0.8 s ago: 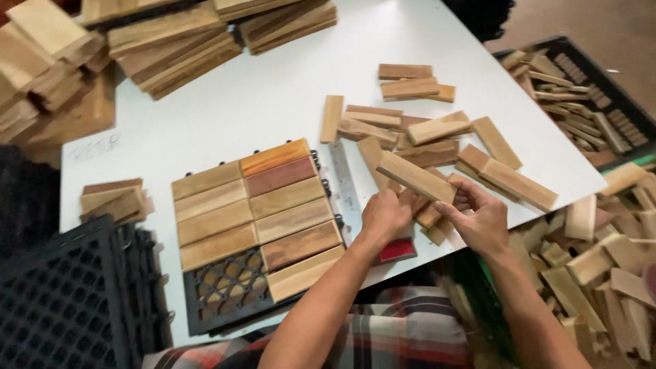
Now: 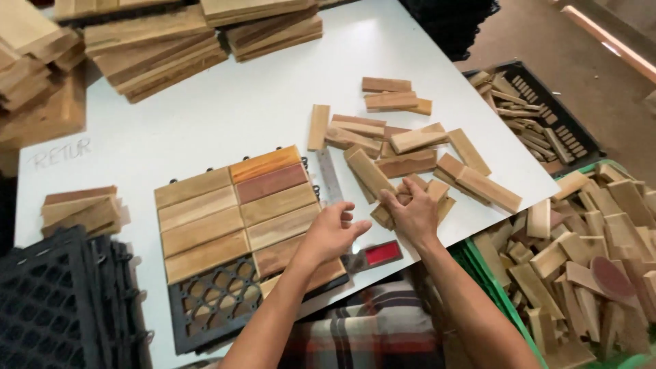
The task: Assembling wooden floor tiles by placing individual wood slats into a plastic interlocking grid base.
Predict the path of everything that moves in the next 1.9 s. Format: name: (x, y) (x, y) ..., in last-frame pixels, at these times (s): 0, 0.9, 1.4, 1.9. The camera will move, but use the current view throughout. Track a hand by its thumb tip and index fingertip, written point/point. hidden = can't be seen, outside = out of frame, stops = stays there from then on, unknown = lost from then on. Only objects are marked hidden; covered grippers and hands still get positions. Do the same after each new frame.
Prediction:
light wooden slat: (393, 209) (458, 195) (314, 278) (228, 303)
left hand: (371, 224)/(353, 208) (425, 203)/(421, 176) (255, 283)/(249, 270) (190, 325)/(193, 323)
right hand: (381, 193)/(404, 180) (460, 213)/(486, 193) (338, 267)/(350, 262) (262, 310)/(267, 266)

